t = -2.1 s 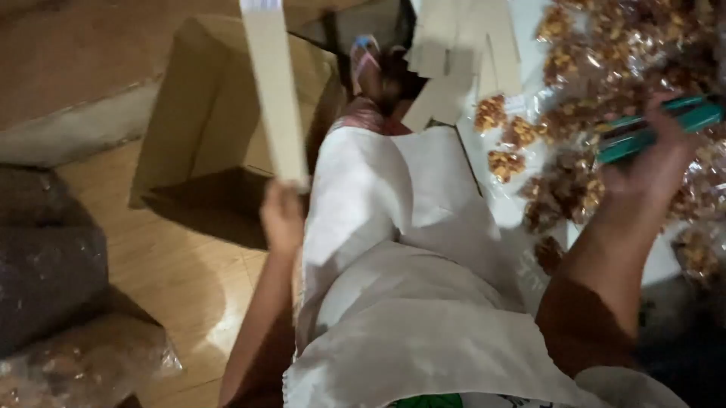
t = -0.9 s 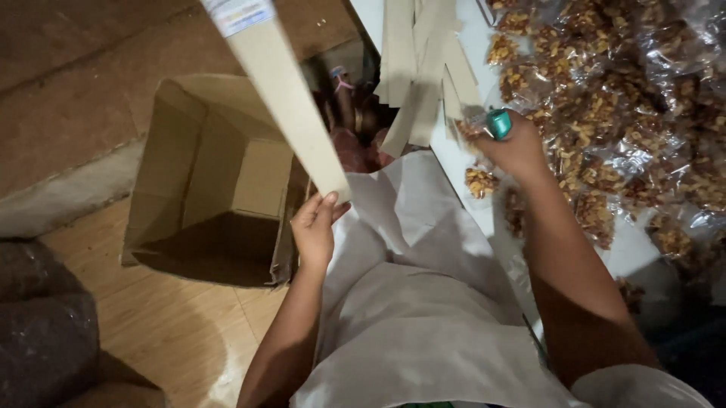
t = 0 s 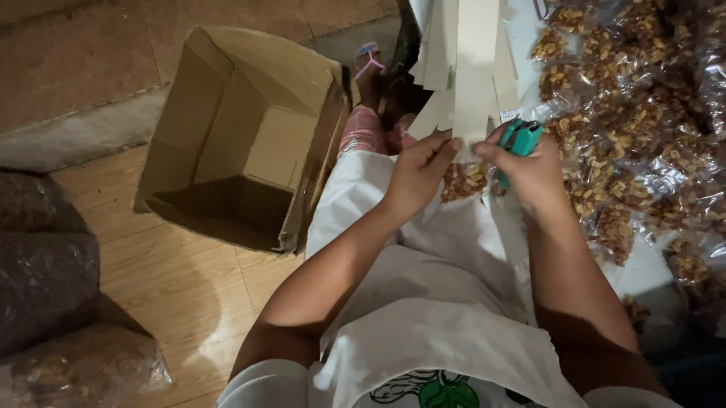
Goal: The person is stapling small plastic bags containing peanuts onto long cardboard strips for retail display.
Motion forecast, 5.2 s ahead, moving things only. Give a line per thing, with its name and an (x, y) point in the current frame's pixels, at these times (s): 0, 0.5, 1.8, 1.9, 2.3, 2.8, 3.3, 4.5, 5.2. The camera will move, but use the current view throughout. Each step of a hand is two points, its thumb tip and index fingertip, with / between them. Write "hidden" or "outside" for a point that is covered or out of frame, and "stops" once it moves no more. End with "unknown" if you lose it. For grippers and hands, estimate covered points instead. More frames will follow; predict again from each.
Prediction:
green stapler: (518, 143) (563, 125) (536, 122) (536, 121) (539, 114) (511, 109) (482, 129) (493, 133) (503, 118)
long cardboard strip with label: (475, 74) (515, 60) (493, 58) (493, 57) (487, 62) (508, 57) (474, 54) (470, 59) (499, 68)
small bag of peanuts: (463, 179) (479, 163) (466, 169) (466, 169) (475, 170) (474, 155) (450, 176) hidden hidden
small bag of peanuts: (523, 144) (523, 144) (523, 144) (523, 144) (523, 144) (523, 144) (523, 144) (441, 172) (449, 162)
left hand: (458, 137)/(465, 133) (471, 136)/(475, 125) (460, 135)/(469, 125) (462, 135)/(470, 126) (466, 140)/(477, 126) (463, 140)/(469, 114) (439, 159)/(445, 149) (426, 138)/(435, 149) (447, 152)/(453, 131)
right hand: (472, 147)/(489, 142) (570, 79)/(561, 91) (485, 135)/(510, 128) (486, 133)/(512, 127) (491, 140)/(513, 127) (548, 59)/(547, 60) (505, 90)/(485, 97) (465, 143)/(466, 132) (535, 84)/(506, 87)

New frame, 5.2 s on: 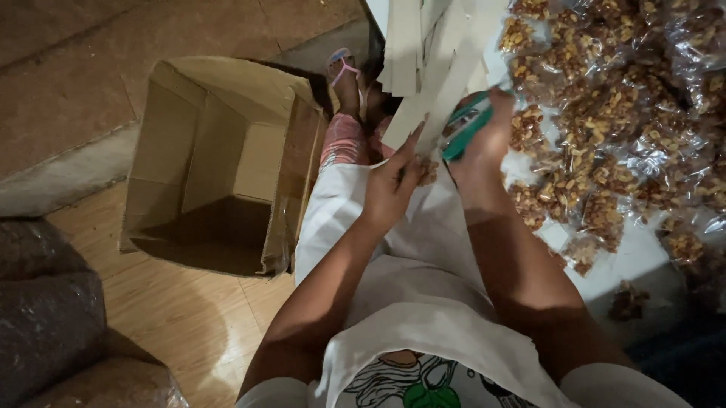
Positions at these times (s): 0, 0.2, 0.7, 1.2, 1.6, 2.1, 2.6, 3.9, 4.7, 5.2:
green stapler: (466, 125) (459, 129) (468, 136) (549, 122) (478, 144) (494, 126) (471, 131) (479, 153) (467, 141) (670, 157)
long cardboard strip with label: (456, 74) (484, 63) (452, 68) (419, 74) (443, 74) (449, 70) (470, 75) (454, 92) (471, 83) (466, 115)
small bag of peanuts: hidden hidden hidden hidden hidden hidden hidden (444, 227) (449, 216) (441, 253)
small bag of peanuts: (423, 170) (423, 168) (429, 181) (423, 194) hidden hidden hidden hidden hidden hidden
small bag of peanuts: hidden hidden hidden hidden hidden hidden hidden (452, 199) (451, 191) (452, 215)
left hand: (416, 164)/(420, 142) (418, 163)/(422, 140) (422, 174)/(421, 156) (414, 163)/(403, 168) (419, 151)/(426, 149) (422, 157)/(426, 145) (434, 163)/(444, 134) (436, 173)/(443, 167) (438, 174)/(445, 155) (438, 176)/(435, 190)
right hand: (492, 88)/(465, 93) (481, 76)/(453, 86) (458, 113)/(464, 115) (531, 139)/(543, 128) (453, 157)/(454, 147) (462, 127)/(473, 120) (504, 89)/(467, 117) (452, 172)/(467, 149) (488, 86)/(475, 101) (611, 138)/(620, 147)

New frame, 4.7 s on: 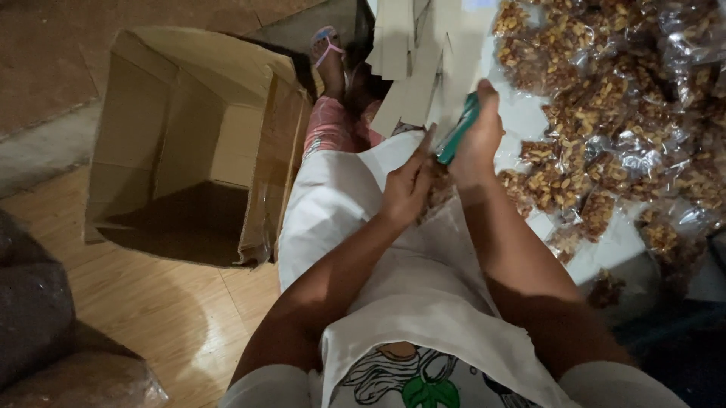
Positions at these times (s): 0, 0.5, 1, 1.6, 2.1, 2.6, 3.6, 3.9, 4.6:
green stapler: (457, 129) (652, 149) (666, 154) (491, 153) (498, 144) (481, 144) (514, 138) (530, 131) (501, 130)
long cardboard strip with label: (463, 68) (455, 102) (440, 90) (446, 90) (468, 87) (507, 95) (441, 87) (436, 90) (471, 84)
small bag of peanuts: (437, 206) (427, 243) stops
small bag of peanuts: (439, 181) (438, 205) (433, 197) hidden hidden hidden hidden hidden hidden
small bag of peanuts: hidden hidden hidden (440, 195) (443, 188) (454, 202) (437, 188) (432, 187) hidden
small bag of peanuts: hidden (481, 138) (481, 138) (481, 138) (481, 138) (481, 138) (481, 138) (490, 127) (445, 180)
left hand: (427, 163)/(434, 144) (425, 165)/(421, 179) (436, 168)/(421, 172) (425, 170)/(421, 160) (428, 159)/(428, 147) (462, 186)/(456, 160) (443, 152)/(426, 151) (431, 157)/(420, 163) (433, 153)/(434, 141)
right hand: (481, 71)/(465, 88) (597, 128)/(605, 138) (642, 149)/(668, 160) (467, 178)/(471, 167) (484, 120)/(485, 131) (511, 101)/(490, 105) (497, 157)/(512, 144) (508, 153)/(512, 139) (464, 131)/(475, 127)

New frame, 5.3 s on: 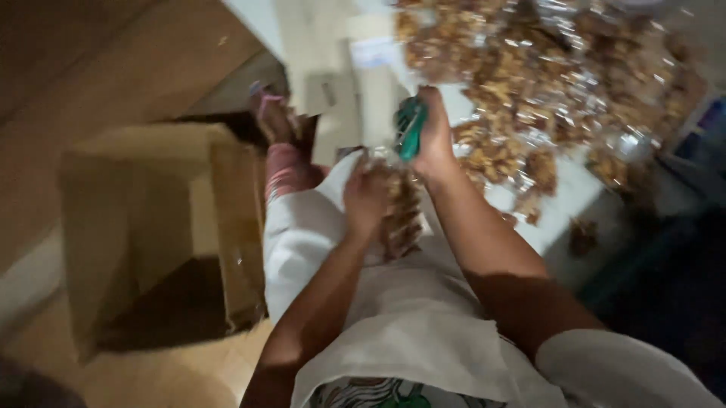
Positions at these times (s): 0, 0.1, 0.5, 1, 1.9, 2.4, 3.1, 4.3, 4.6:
green stapler: (411, 127) (452, 119) (586, 164) (443, 138) (407, 129) (513, 107) (579, 141) (530, 153) (459, 136)
long cardboard strip with label: (378, 96) (366, 100) (354, 94) (382, 103) (400, 95) (369, 93) (361, 98) (371, 92) (396, 90)
small bag of peanuts: (398, 185) (393, 186) (383, 182) hidden hidden hidden hidden hidden hidden
left hand: (371, 178)/(365, 158) (375, 159)/(378, 166) (372, 149)/(370, 150) (387, 156)/(377, 154) (384, 163)/(381, 140) (377, 143)/(373, 153) (373, 143)/(371, 141) (379, 141)/(371, 142) (390, 145)/(388, 134)
right hand: (423, 87)/(411, 108) (441, 107)/(440, 104) (559, 170)/(585, 177) (431, 164)/(432, 141) (410, 77)/(392, 94) (474, 113)/(491, 114) (565, 183)/(552, 147) (517, 174)/(528, 157) (441, 170)/(448, 154)

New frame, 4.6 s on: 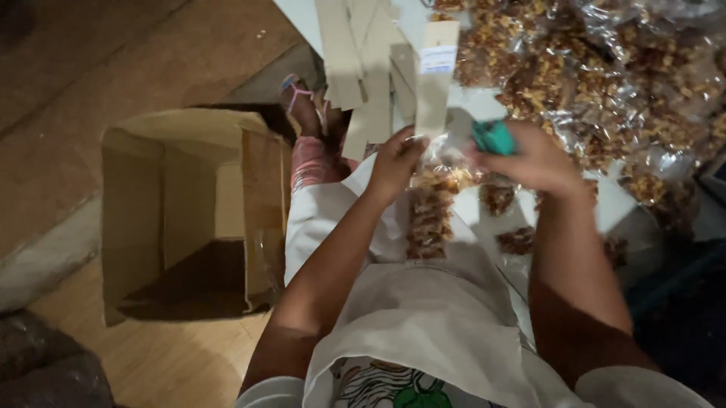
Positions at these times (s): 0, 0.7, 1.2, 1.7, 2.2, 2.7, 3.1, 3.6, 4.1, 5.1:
green stapler: (495, 137) (470, 110) (481, 115) (552, 136) (528, 160) (545, 111) (490, 108) (511, 91) (470, 97) (476, 89)
long cardboard strip with label: (433, 88) (453, 94) (453, 100) (414, 88) (386, 87) (422, 89) (454, 85) (458, 89) (462, 94) (435, 82)
small bag of peanuts: (445, 172) (445, 168) (448, 162) (427, 157) (411, 153) (427, 158) hidden hidden hidden hidden
small bag of peanuts: hidden hidden hidden hidden hidden (490, 126) (442, 156) (447, 153) (441, 157) hidden
left hand: (422, 141)/(421, 131) (425, 149)/(424, 128) (426, 152)/(429, 133) (408, 121)/(406, 125) (387, 111)/(391, 119) (412, 120)/(422, 122) (423, 126)/(434, 113) (431, 125)/(431, 101) (433, 134)/(434, 107) (401, 106)/(408, 103)
right hand: (473, 169)/(481, 154) (467, 66)/(459, 78) (495, 82)/(476, 92) (535, 146)/(556, 134) (518, 170)/(534, 156) (530, 134)/(536, 124) (461, 124)/(464, 122) (505, 57)/(500, 67) (492, 57)/(468, 62) (445, 95)/(454, 98)

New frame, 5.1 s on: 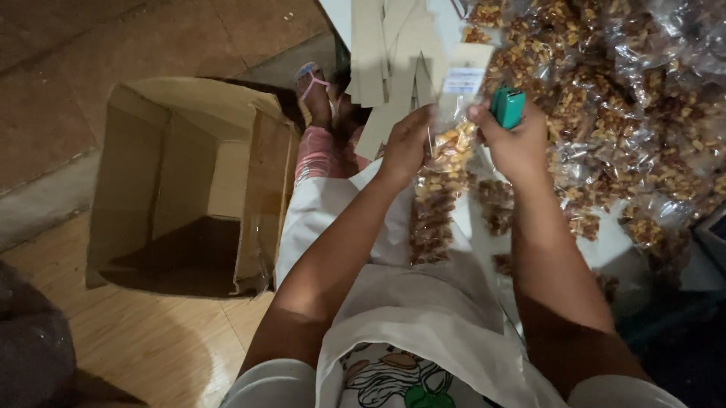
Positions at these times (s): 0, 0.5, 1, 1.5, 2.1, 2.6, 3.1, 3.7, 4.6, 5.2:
green stapler: (507, 107) (545, 91) (495, 95) (561, 119) (623, 143) (492, 177) (481, 175) (472, 167) (496, 121) (460, 111)
long cardboard strip with label: (461, 93) (468, 95) (482, 101) (223, 133) (233, 207) stops
long cardboard strip with label: (379, 120) (379, 120) (379, 120) (379, 120) (379, 120) (422, 108) (365, 91) (409, 67) (407, 64) (425, 57)
small bag of peanuts: (453, 144) (458, 141) (454, 155) (203, 213) hidden hidden hidden hidden hidden hidden
small bag of peanuts: (465, 178) (465, 178) (465, 178) (465, 178) (465, 178) (465, 178) (462, 158) (430, 191) (433, 177) (434, 166)
left hand: (427, 111)/(433, 110) (444, 119)/(445, 95) (456, 146)/(469, 139) (146, 195)/(154, 198) (356, 140)/(346, 123) (409, 175)/(408, 175) (370, 188)/(376, 176) (414, 149)/(411, 149) (411, 151)/(416, 144) (419, 151)/(416, 128)
right hand: (475, 108)/(483, 112) (550, 55)/(546, 63) (528, 67)/(536, 46) (527, 78)/(503, 56) (573, 140)/(575, 130) (489, 204)/(491, 173) (478, 189)/(486, 170) (443, 168)/(444, 163) (489, 90)/(482, 99) (471, 69)/(451, 79)

